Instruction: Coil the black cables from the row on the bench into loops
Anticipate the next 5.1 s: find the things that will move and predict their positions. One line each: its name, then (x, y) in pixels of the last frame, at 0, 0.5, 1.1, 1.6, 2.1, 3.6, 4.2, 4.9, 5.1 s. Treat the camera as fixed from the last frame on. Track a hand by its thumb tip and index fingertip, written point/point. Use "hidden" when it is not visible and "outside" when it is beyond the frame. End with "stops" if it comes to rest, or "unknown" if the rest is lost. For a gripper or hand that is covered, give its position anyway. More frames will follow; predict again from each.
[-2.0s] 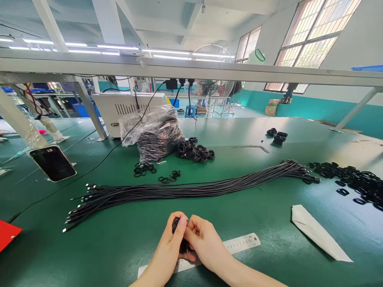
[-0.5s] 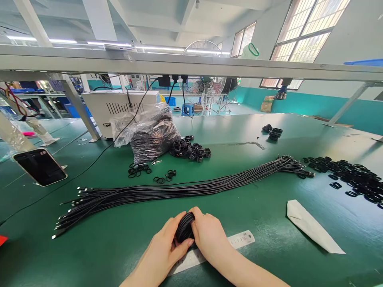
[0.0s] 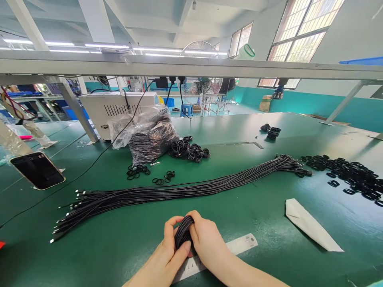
black USB cable: (184, 233) (182, 223) (183, 219) (185, 223) (186, 225) (186, 241) (186, 234) (190, 224) (191, 195)
left hand: (186, 238)/(185, 220) (183, 224)/(182, 211) (181, 220)/(177, 212) (188, 231)/(182, 222) (190, 236)/(186, 230) (199, 249)/(190, 224) (187, 239)/(186, 231) (175, 214)/(171, 205) (160, 203)/(155, 197)
right hand: (194, 222)/(184, 223) (197, 217)/(190, 213) (196, 218)/(188, 215) (196, 217)/(187, 211) (198, 218)/(185, 207) (190, 232)/(191, 235) (192, 217)/(195, 229) (198, 209)/(188, 203) (225, 186)/(217, 174)

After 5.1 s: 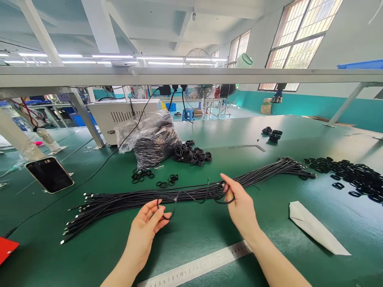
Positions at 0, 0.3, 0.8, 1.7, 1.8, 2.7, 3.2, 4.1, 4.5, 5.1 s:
black USB cable: (194, 198) (196, 206) (183, 222) (162, 203) (158, 200) (182, 201) (180, 208) (157, 194) (176, 209) (160, 198)
left hand: (165, 205)/(160, 199) (162, 204)/(157, 203) (170, 214)/(166, 203) (173, 193)/(182, 171) (167, 191)/(175, 166) (173, 189)/(181, 177) (193, 222)/(208, 208) (154, 173)/(161, 159) (183, 190)/(197, 196) (168, 189)/(181, 172)
right hand: (228, 188)/(220, 177) (244, 187)/(236, 172) (194, 218)/(184, 222) unknown

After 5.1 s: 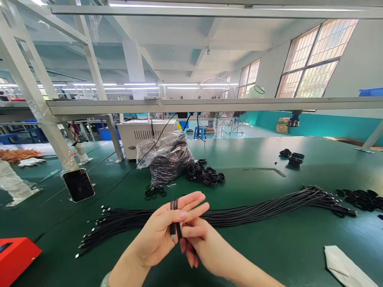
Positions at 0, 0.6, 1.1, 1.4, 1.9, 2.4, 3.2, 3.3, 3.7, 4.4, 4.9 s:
black USB cable: (176, 220) (179, 216) (187, 238) (185, 236) (175, 233) (167, 208) (186, 234) (180, 227) (164, 222) (164, 203) (189, 225)
left hand: (185, 211)/(198, 194) (185, 202)/(190, 188) (199, 228)/(213, 231) (193, 237)/(210, 267) (188, 217)/(208, 238) (169, 188)/(180, 179) (196, 212)/(214, 241) (191, 210)/(206, 233) (179, 201)/(193, 210) (165, 184)/(174, 174) (198, 211)/(212, 227)
right hand: (182, 226)/(175, 230) (211, 262)/(203, 268) (208, 228)/(202, 230) (220, 266)/(206, 242) (216, 191)/(217, 199) (198, 252)/(187, 234) (205, 209)/(204, 217) (202, 200)/(199, 219) (204, 214)/(198, 197) (192, 243)/(199, 256) (205, 200)/(209, 214)

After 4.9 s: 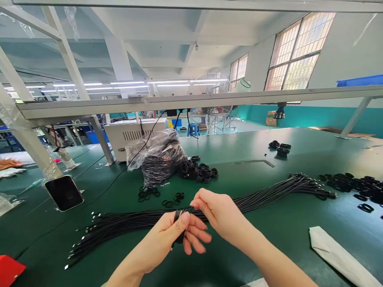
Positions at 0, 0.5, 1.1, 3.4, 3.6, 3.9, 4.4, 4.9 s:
black USB cable: (180, 224) (174, 217) (179, 218) (190, 253) (200, 250) (198, 248) (189, 262) (192, 275)
left hand: (189, 209)/(203, 224) (181, 204)/(187, 192) (188, 212)/(195, 197) unknown
right hand: (195, 197)/(201, 210) (205, 191)/(175, 193) (167, 235)/(162, 227) (188, 281)/(196, 266) (193, 265)/(196, 260) (190, 257)/(191, 248) (203, 264)/(192, 258) (197, 275)/(200, 285)

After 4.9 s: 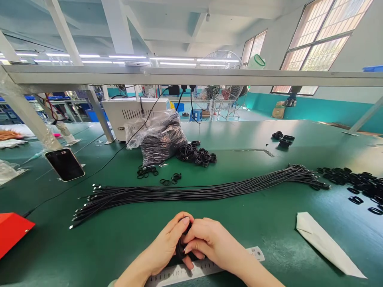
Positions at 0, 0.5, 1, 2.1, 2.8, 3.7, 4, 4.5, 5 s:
black USB cable: (182, 242) (181, 233) (187, 240) (185, 234) (184, 231) (183, 239) (182, 238) (162, 208) (156, 205)
left hand: (190, 217)/(194, 223) (188, 213)/(191, 217) (187, 254)/(182, 205) (183, 232)/(186, 233) (189, 235)/(194, 233) (176, 231)/(182, 235) (177, 233)/(182, 236) (177, 203)/(171, 219) (170, 195)/(174, 199)
right hand: (186, 242)/(188, 249) (193, 236)/(186, 243) (195, 240)/(181, 214) (188, 233)/(191, 238) (193, 229)/(184, 214) (185, 241)/(187, 243) (184, 233)/(190, 247) (180, 183)/(178, 186) (172, 184)/(176, 191)

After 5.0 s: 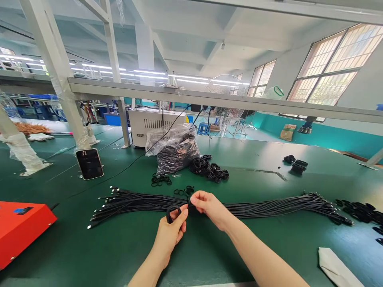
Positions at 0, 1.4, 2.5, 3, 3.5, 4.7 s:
black USB cable: (174, 214) (190, 229) (188, 226) (189, 229) (188, 227) (192, 231)
small black elastic band: (190, 204) (197, 225) (204, 223) (203, 226) (207, 237) (190, 239)
left hand: (189, 205)/(190, 211) (200, 231)/(195, 237) (204, 222)/(204, 229) (203, 227)/(201, 239) (198, 225)/(200, 231) (196, 239)/(194, 238)
right hand: (190, 194)/(193, 202) (200, 228)/(196, 235) (209, 217)/(207, 214) (206, 221)/(206, 218) (209, 237)/(201, 239) (189, 250)/(188, 253)

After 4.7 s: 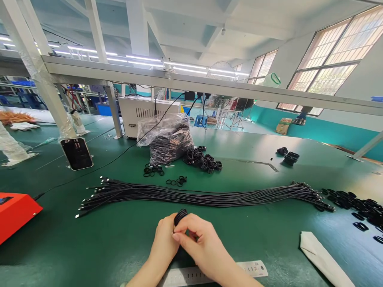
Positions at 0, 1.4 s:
black USB cable: (181, 220) (192, 221)
small black elastic band: (178, 227) (192, 219)
left hand: (185, 227)/(183, 227) (198, 234)/(195, 202)
right hand: (176, 238)/(175, 241) (195, 208)/(200, 221)

